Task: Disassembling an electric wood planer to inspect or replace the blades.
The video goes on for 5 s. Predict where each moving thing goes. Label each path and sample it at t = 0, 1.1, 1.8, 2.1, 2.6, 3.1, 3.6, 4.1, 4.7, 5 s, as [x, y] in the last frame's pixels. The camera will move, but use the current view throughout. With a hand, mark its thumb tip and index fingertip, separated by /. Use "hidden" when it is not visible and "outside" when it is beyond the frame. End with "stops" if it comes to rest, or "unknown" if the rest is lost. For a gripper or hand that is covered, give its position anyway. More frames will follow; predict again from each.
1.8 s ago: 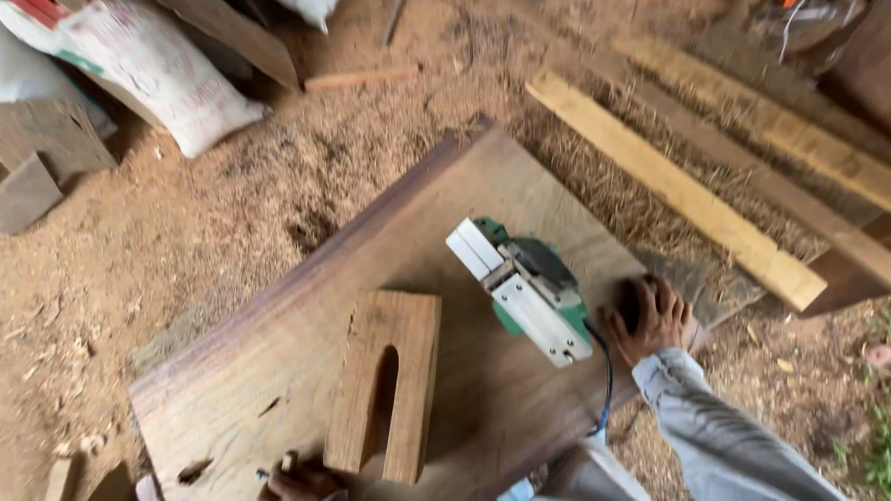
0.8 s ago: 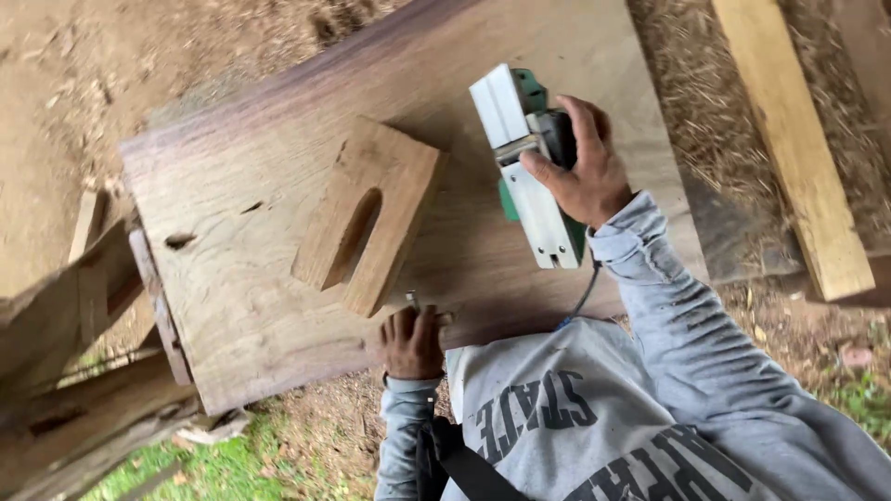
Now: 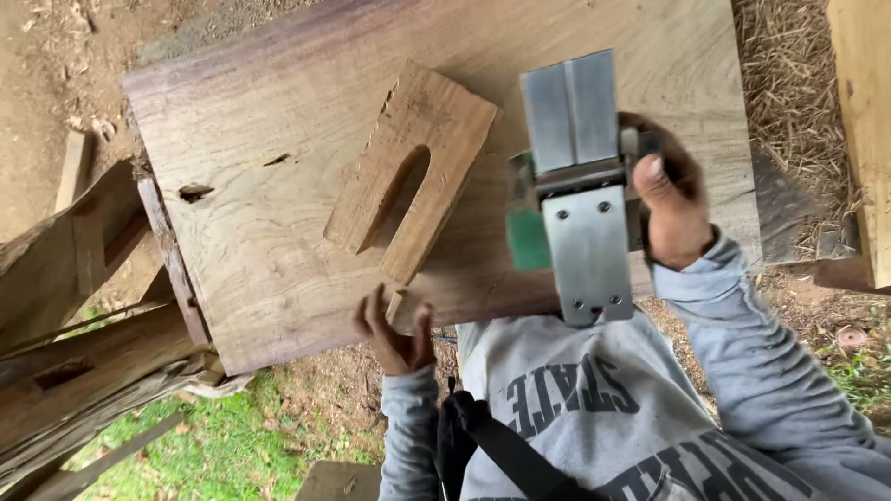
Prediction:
green and silver electric planer: [579, 192] [447, 190] [490, 181] [540, 221] [516, 231] [511, 230] [515, 217] [512, 215] [512, 222] [514, 211]
slotted wooden block: [414, 173] [414, 173] [441, 167] [478, 198] [494, 133] stops
T-shaped socket wrench with wooden handle: [394, 306] [394, 306] [394, 306] [394, 306] [396, 303] [392, 268] [546, 249] [547, 230] [544, 259] [540, 255]
left hand: [426, 306]/[378, 282] [383, 240]/[390, 236] [464, 259]/[466, 253] [543, 300]/[533, 300] [421, 321]/[394, 300] [408, 269]/[401, 267] [530, 242]/[525, 233] [543, 249]/[540, 233] [527, 266]/[522, 250] [525, 265]/[519, 249]
right hand: [647, 162]/[621, 122] [502, 200]/[518, 163] [519, 68]/[504, 82] [515, 109]/[506, 115] [557, 205]/[542, 167] [554, 194]/[545, 168] [554, 191]/[541, 164] [556, 191]/[543, 163] [549, 190]/[544, 171] [557, 186]/[547, 163]

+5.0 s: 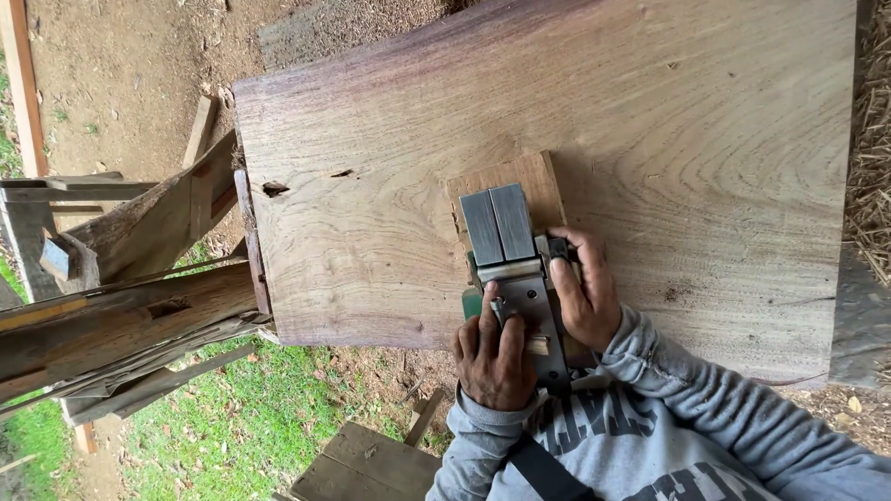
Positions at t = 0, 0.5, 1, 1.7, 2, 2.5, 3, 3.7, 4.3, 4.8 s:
green and silver electric planer: [514, 283] [513, 286] [514, 287] [515, 291] [520, 292] [538, 287] [525, 312] [523, 294] [506, 278] [508, 290]
T-shaped socket wrench with wooden handle: [523, 338] [531, 339] [537, 339] [505, 319] [511, 286] [527, 274] [537, 267] [516, 281] [464, 270] [501, 305]
left hand: [519, 336]/[517, 318] [524, 327]/[520, 307] [532, 327]/[527, 308] [509, 328]/[495, 304] [514, 301]/[510, 272] [531, 294]/[532, 260] [542, 294]/[547, 264] [537, 311]/[534, 286] [488, 272]/[489, 274] [500, 326]/[508, 289]
right hand: [559, 264]/[556, 236] [555, 260]/[554, 239] [556, 262]/[555, 240] [550, 260]/[554, 242] [548, 258]/[553, 242] [583, 290]/[568, 229] [566, 292]/[553, 258] [569, 302]/[541, 260] [531, 280]/[522, 269] [518, 298]/[518, 285]

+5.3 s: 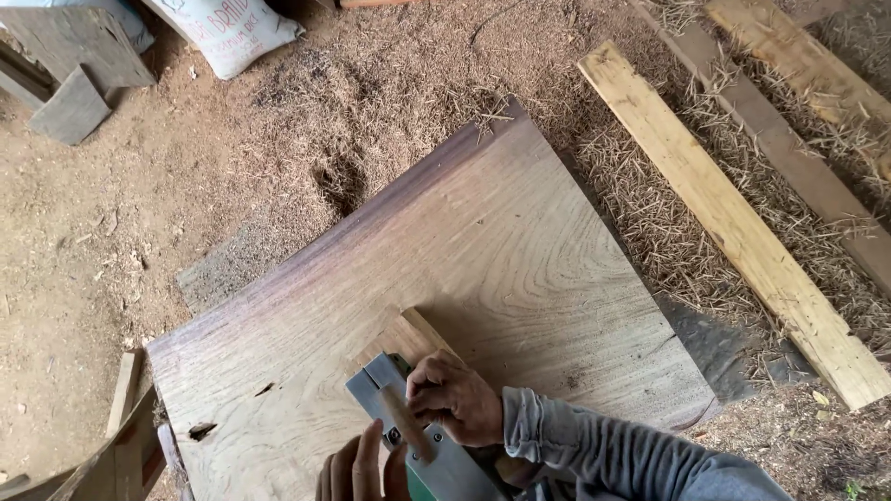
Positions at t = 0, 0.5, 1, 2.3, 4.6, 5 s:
green and silver electric planer: [420, 434] [422, 439] [418, 429] [419, 445] [408, 472] [414, 433]
T-shaped socket wrench with wooden handle: [406, 423] [418, 411] [428, 431] [423, 426] hidden [369, 444]
left hand: [399, 445]/[377, 420] [398, 441]/[392, 414] [412, 444]/[409, 413] [424, 442]/[412, 425] [373, 464]/[355, 455] [366, 459]/[353, 441]
right hand: [419, 423]/[412, 415] [413, 429]/[411, 416] [428, 401]/[416, 384] [427, 448]/[411, 398] [393, 440]/[372, 435] [413, 385]/[392, 385]

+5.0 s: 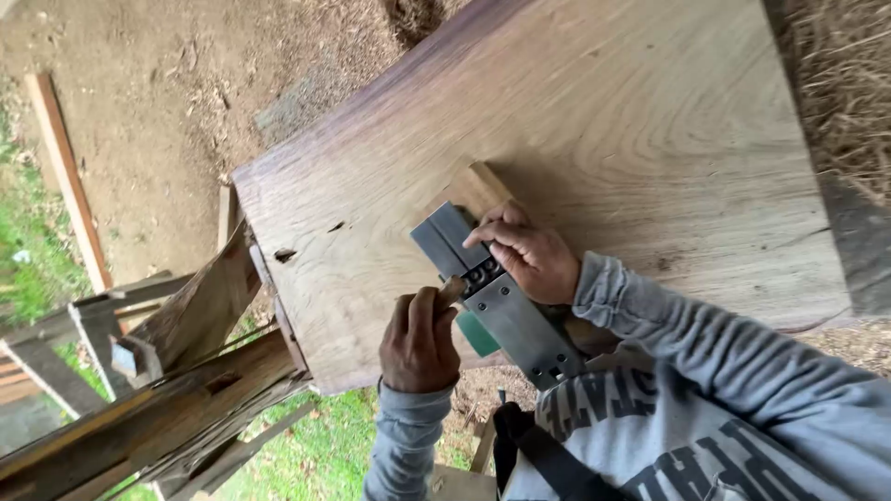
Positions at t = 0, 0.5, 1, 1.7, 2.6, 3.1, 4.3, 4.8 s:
green and silver electric planer: [493, 289] [489, 295] [497, 317] [494, 300] [491, 300] [493, 320] [500, 315] [500, 322]
T-shaped socket wrench with wooden handle: [450, 292] [456, 292] [470, 307] [455, 290] [460, 295] [467, 319] [458, 332] [452, 321]
left hand: [446, 306]/[434, 288] [458, 304]/[443, 283] [460, 322]/[462, 302] [470, 301]/[454, 296] [464, 312]/[456, 301] [477, 336]/[479, 304] [467, 330]/[446, 305] [457, 325]/[437, 313]
right hand: [494, 244]/[473, 242] [492, 249]/[469, 245] [497, 274]/[481, 260] [509, 270]/[496, 244] [490, 304]/[485, 235] [486, 321]/[474, 252] [467, 319]/[465, 303] [466, 323]/[470, 305]

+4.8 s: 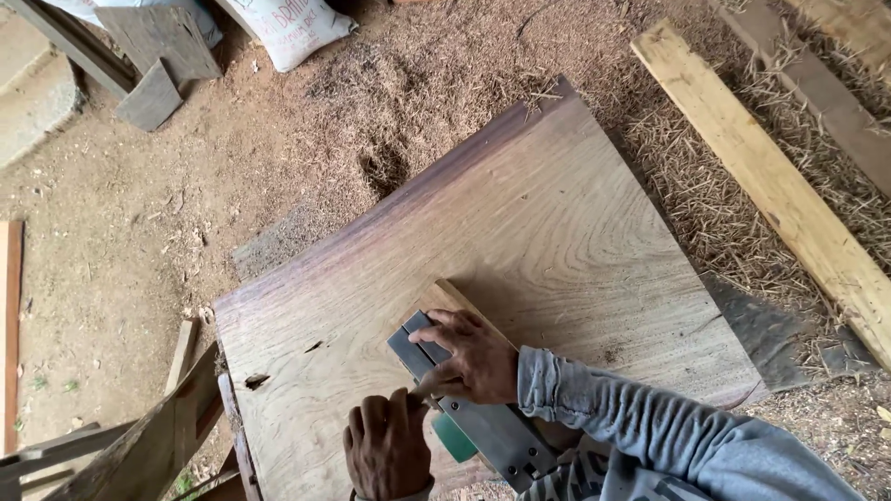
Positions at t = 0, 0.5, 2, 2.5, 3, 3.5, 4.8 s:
green and silver electric planer: [464, 399] [468, 397] [461, 397] [461, 379] [460, 349] [477, 373] [468, 378]
T-shaped socket wrench with wooden handle: [422, 391] [431, 397] [373, 414] stops
left hand: [425, 402]/[406, 391] [427, 395]/[416, 377] [464, 382]/[454, 363] [447, 357]/[445, 348] [451, 338]/[449, 331] [469, 340]/[466, 334] [467, 358]/[467, 347]
right hand: [433, 400]/[436, 384] [438, 393]/[430, 372] [475, 360]/[470, 336] [674, 396]/[671, 329] unknown

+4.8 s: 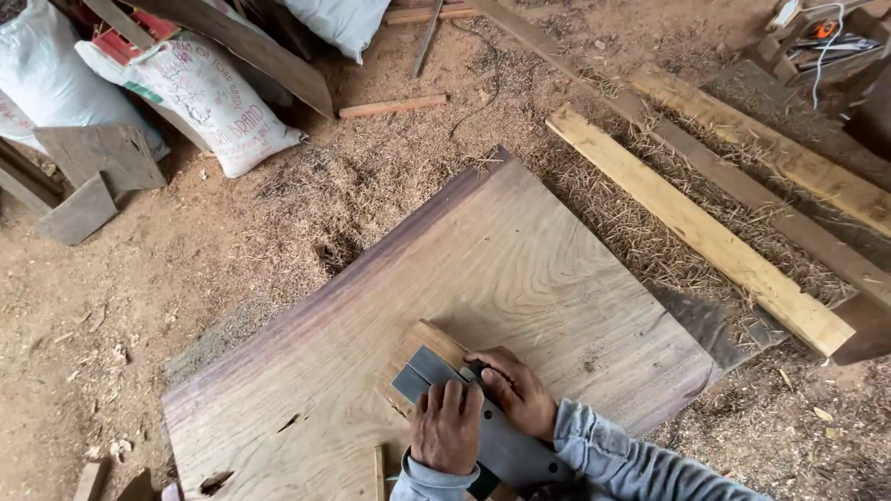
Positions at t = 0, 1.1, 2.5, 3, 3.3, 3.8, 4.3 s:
left hand: [472, 402]/[472, 390] [453, 395]/[455, 389] [465, 400]/[455, 388] [460, 400]/[455, 390] [461, 401]/[453, 392] [457, 405]/[455, 389] [447, 406]/[453, 390]

